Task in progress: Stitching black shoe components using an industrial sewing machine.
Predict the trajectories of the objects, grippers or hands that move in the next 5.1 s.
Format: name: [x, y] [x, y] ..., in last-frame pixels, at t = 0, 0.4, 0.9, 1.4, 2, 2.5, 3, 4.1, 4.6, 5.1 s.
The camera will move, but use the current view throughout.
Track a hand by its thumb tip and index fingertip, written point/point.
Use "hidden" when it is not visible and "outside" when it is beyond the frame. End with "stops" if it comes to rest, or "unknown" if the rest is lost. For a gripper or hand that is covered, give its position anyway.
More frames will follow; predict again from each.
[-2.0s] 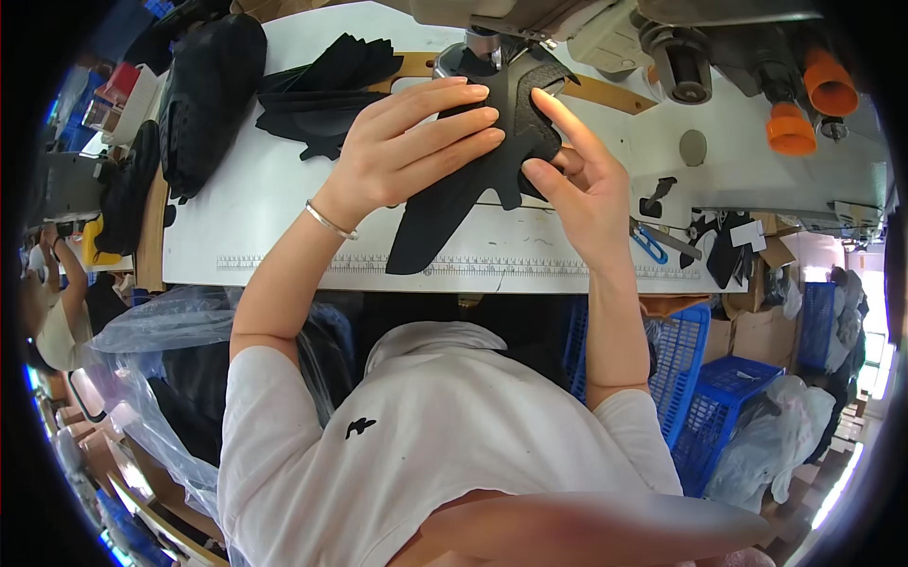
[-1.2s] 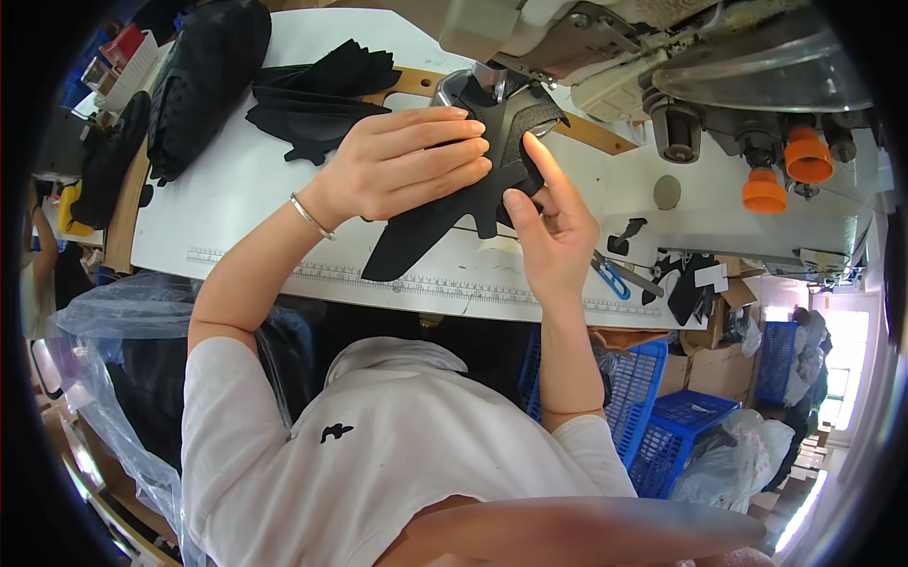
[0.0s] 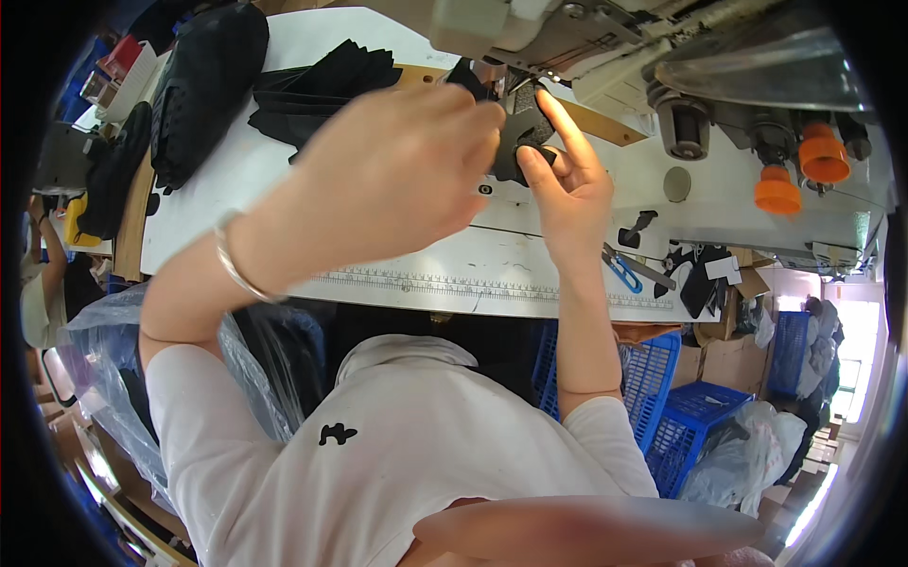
black shoe upper piece: [516, 135] [523, 121] [522, 114] [510, 108] [513, 103] [520, 101] [517, 98] [461, 98] [444, 88] [517, 114]
left hand: [439, 177]/[484, 142] [481, 159]/[509, 127] [485, 162]/[503, 130] [493, 166]/[499, 137] [486, 146]/[502, 121] [486, 143]/[503, 117] [489, 143]/[507, 117] [493, 138]/[492, 122] [487, 140]/[489, 116] [483, 131]/[479, 123]
right hand: [518, 153]/[540, 98] [514, 157]/[537, 108] [515, 158]/[530, 118] [520, 158]/[531, 114] [514, 151]/[528, 131] [514, 149]/[532, 140] [515, 155]/[533, 143] [563, 98]/[561, 83] [570, 115]/[550, 84] [572, 130]/[532, 96]

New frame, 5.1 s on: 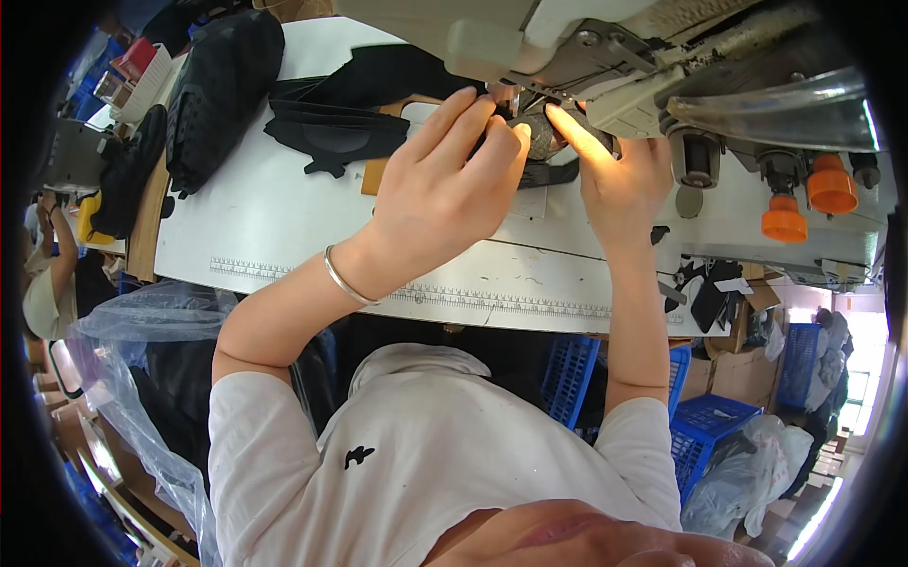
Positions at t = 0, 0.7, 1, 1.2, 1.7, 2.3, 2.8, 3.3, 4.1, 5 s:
black shoe upper piece: [533, 130] [507, 165] [523, 184] [522, 185] [533, 129] [529, 125] [524, 134] [519, 121] [520, 115] [518, 172]
left hand: [499, 147]/[496, 140] [466, 141]/[493, 122] [486, 161]/[514, 130] [483, 158]/[512, 125] [481, 161]/[512, 130] [470, 155]/[510, 129] [465, 130]/[493, 123] [453, 119]/[492, 110] [455, 117]/[488, 106] [481, 150]/[502, 138]
right hand: [587, 146]/[548, 112] [579, 180]/[541, 139] [585, 178]/[544, 132] [578, 177]/[546, 133] [568, 183]/[547, 137] [571, 196]/[544, 141] [547, 198]/[541, 149] [546, 187]/[535, 134] [544, 178]/[541, 131] [579, 131]/[544, 102]

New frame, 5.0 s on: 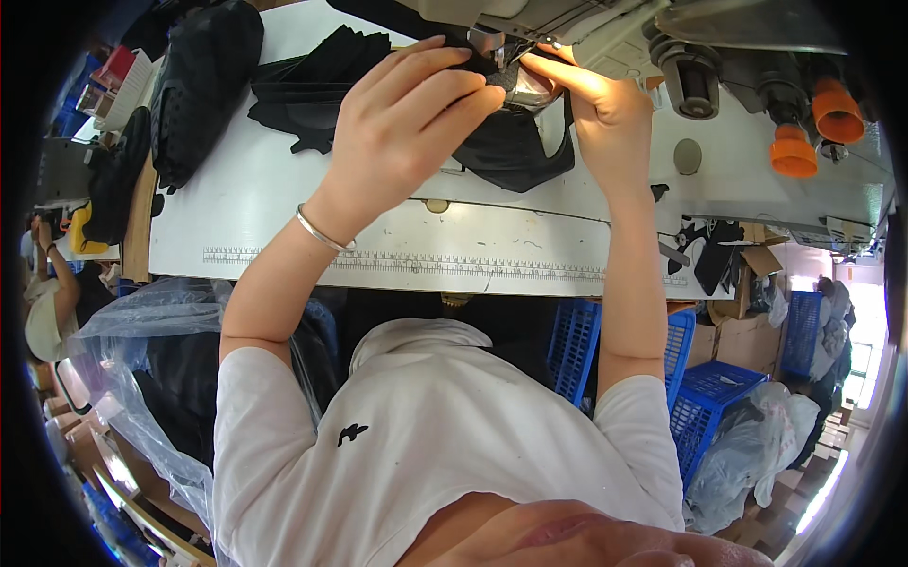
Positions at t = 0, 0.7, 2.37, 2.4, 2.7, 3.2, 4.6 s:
black shoe upper piece: [508, 130] [516, 131] [525, 129] [525, 129] [524, 127] [468, 96] [508, 97]
left hand: [467, 109]/[488, 94] [476, 112]/[495, 96] [486, 105]/[493, 100] [486, 105]/[492, 100] [485, 108]/[491, 103] [415, 88]/[462, 52] [462, 96]/[476, 60]
right hand: [569, 89]/[530, 60] [567, 82]/[537, 55] [555, 64]/[550, 61] [556, 65]/[550, 63] [554, 61]/[559, 69] [469, 144]/[485, 91] [530, 120]/[531, 78]

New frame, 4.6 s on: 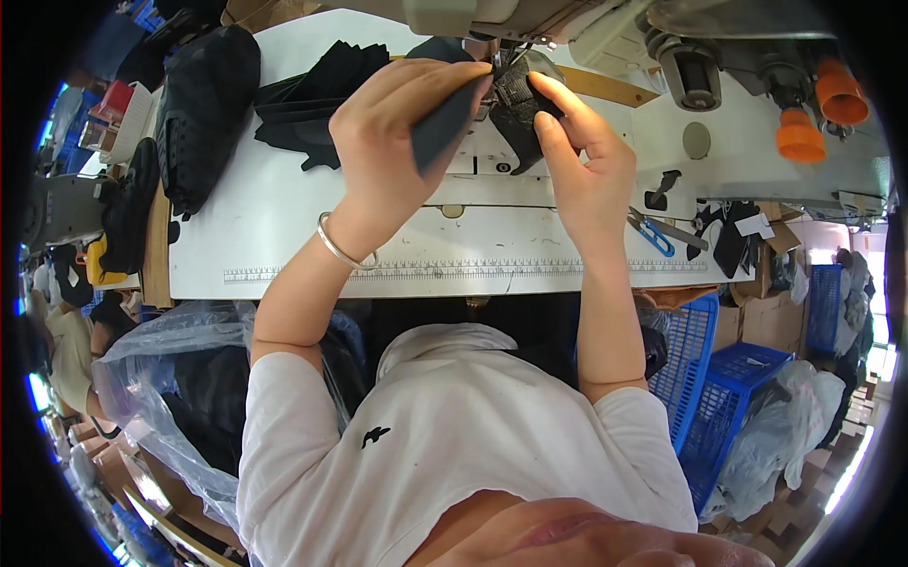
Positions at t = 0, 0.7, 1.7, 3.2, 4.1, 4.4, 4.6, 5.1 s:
black shoe upper piece: [511, 99] [512, 123] [512, 91] [502, 142] [514, 90] [519, 87] stops
left hand: [466, 103]/[475, 66] [475, 134]/[497, 109] [497, 142]/[512, 122] [464, 147]/[499, 104] [486, 130]/[489, 102] [486, 121]/[496, 93] [481, 124]/[497, 92] [479, 119]/[504, 95]
right hand: [536, 120]/[532, 77] [534, 123]/[531, 78] [546, 132]/[529, 82] [514, 132]/[529, 77] [501, 135]/[519, 85] [500, 125]/[528, 76] [505, 134]/[537, 78] [501, 134]/[531, 76]

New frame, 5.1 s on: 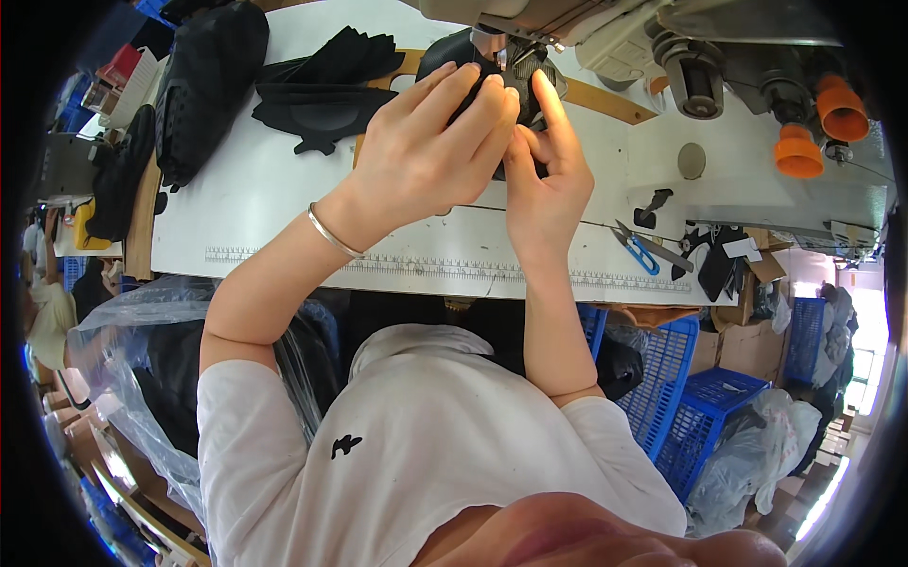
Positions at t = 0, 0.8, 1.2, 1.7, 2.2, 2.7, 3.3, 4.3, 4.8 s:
black shoe upper piece: [522, 96] [513, 82] [511, 80] [521, 82] [525, 88] [522, 91] [515, 85] [472, 118] [497, 125]
left hand: [477, 116]/[505, 94] [503, 139]/[503, 107] [489, 142]/[503, 97] [476, 132]/[499, 91] [465, 130]/[495, 91] [458, 113]/[486, 82] [460, 104]/[489, 81] [423, 76]/[451, 57] [435, 99]/[470, 76]
right hand: [497, 134]/[534, 80] [535, 129]/[529, 72] [532, 136]/[526, 82] [529, 138]/[530, 79] [524, 143]/[532, 82] [526, 136]/[526, 77] [534, 126]/[526, 76] [536, 135]/[527, 80] [518, 127]/[517, 96]

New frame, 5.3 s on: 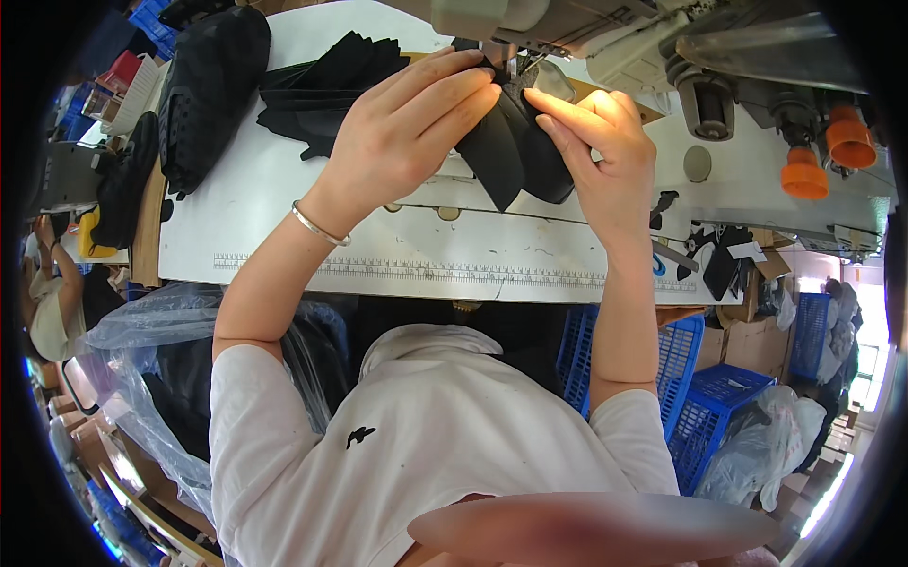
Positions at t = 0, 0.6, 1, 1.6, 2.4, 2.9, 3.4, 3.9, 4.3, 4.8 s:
black shoe upper piece: [514, 128] [513, 131] [516, 132] [522, 130] [550, 116] [543, 97] stops
left hand: [459, 119]/[481, 90] [458, 120]/[480, 92] [461, 117]/[482, 96] [453, 111]/[493, 90] [476, 129]/[510, 93] [521, 269]/[494, 246] [517, 263]/[489, 244] [518, 269]/[489, 244] stops
right hand: [537, 121]/[528, 92] [539, 120]/[530, 92] [542, 122]/[530, 92] [546, 112]/[534, 83] [579, 127]/[570, 95] [595, 235]/[599, 214] [582, 240]/[583, 220] [576, 240]/[574, 221] [574, 241]/[573, 223] [572, 247]/[569, 228]

